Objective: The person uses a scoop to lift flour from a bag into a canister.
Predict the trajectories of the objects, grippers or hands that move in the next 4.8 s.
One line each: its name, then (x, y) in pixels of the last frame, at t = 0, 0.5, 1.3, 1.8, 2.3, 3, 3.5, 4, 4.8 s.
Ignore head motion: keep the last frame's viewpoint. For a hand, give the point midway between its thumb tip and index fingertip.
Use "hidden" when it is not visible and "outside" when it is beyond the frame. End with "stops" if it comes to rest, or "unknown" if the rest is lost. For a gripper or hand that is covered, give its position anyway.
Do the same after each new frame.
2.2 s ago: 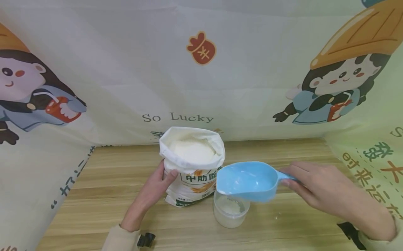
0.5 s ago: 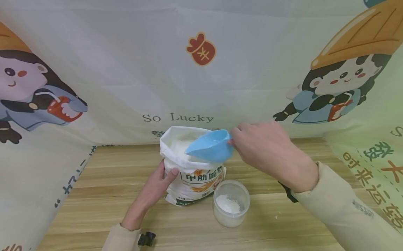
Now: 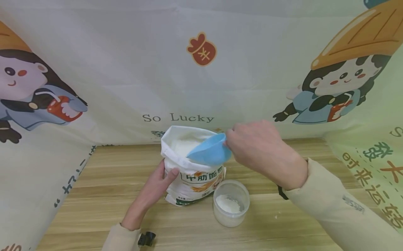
blue plastic scoop: (212, 151) (210, 153) (207, 154) (204, 153) (200, 152) (199, 151) (199, 149) (198, 147) (199, 145)
right hand: (226, 146) (229, 147) (225, 148) (220, 149) (216, 149) (208, 148) stops

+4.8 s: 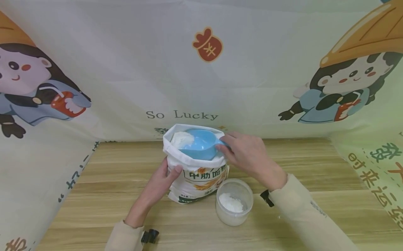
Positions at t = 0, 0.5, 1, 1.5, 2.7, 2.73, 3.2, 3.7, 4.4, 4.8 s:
blue plastic scoop: (203, 144) (205, 143) (208, 142) (213, 140) (239, 140) (241, 140) (260, 152) (266, 173) (265, 185) (264, 187)
right hand: (212, 145) (216, 146) (221, 145) (227, 144) (253, 147) (255, 147) (273, 156) (280, 175) (279, 182) (277, 183)

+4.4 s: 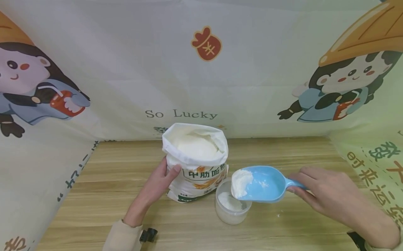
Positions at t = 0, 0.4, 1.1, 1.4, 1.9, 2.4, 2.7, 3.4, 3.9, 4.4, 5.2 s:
blue plastic scoop: (264, 184) (263, 186) (260, 187) (258, 187) (255, 186) (254, 185) (254, 184) (264, 179) (267, 160) (255, 143) (228, 133)
right hand: (278, 181) (276, 182) (270, 180) (269, 179) (265, 178) (264, 179) (266, 178) (280, 177) (284, 163) (271, 149) (246, 135)

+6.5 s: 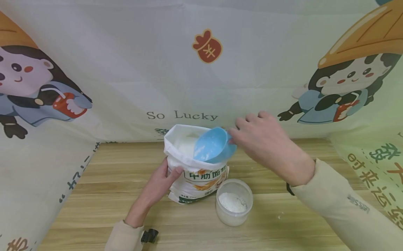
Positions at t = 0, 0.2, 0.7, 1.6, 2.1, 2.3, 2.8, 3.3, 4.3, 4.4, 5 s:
blue plastic scoop: (215, 146) (215, 149) (214, 150) (208, 151) (207, 151) (206, 151) (205, 151) (203, 150) (201, 149) (202, 148) (206, 145)
right hand: (226, 139) (225, 142) (228, 142) (221, 145) (217, 146) (214, 149) (212, 150) (211, 150) (214, 150) (215, 149) (221, 147)

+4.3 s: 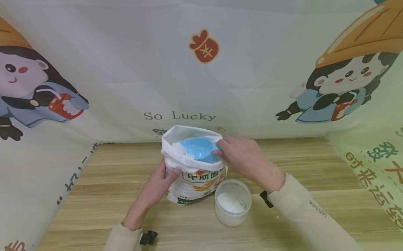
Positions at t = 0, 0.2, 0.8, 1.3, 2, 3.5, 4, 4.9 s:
blue plastic scoop: (200, 150) (200, 149) (204, 146) (207, 144) (216, 141) (239, 144) (246, 149) (266, 161)
right hand: (212, 151) (213, 149) (219, 147) (223, 146) (231, 144) (252, 149) (259, 154) (277, 165)

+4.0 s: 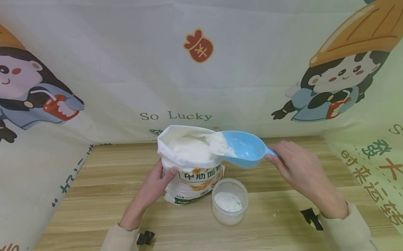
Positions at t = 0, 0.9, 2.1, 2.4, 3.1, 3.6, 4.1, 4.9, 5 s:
blue plastic scoop: (242, 148) (261, 160) (262, 187) (261, 187) (259, 188) (257, 188) (255, 186) (252, 186) (251, 186)
right hand: (255, 153) (273, 163) (274, 183) (274, 183) (270, 182) (267, 180) (264, 178) (259, 177) (259, 177)

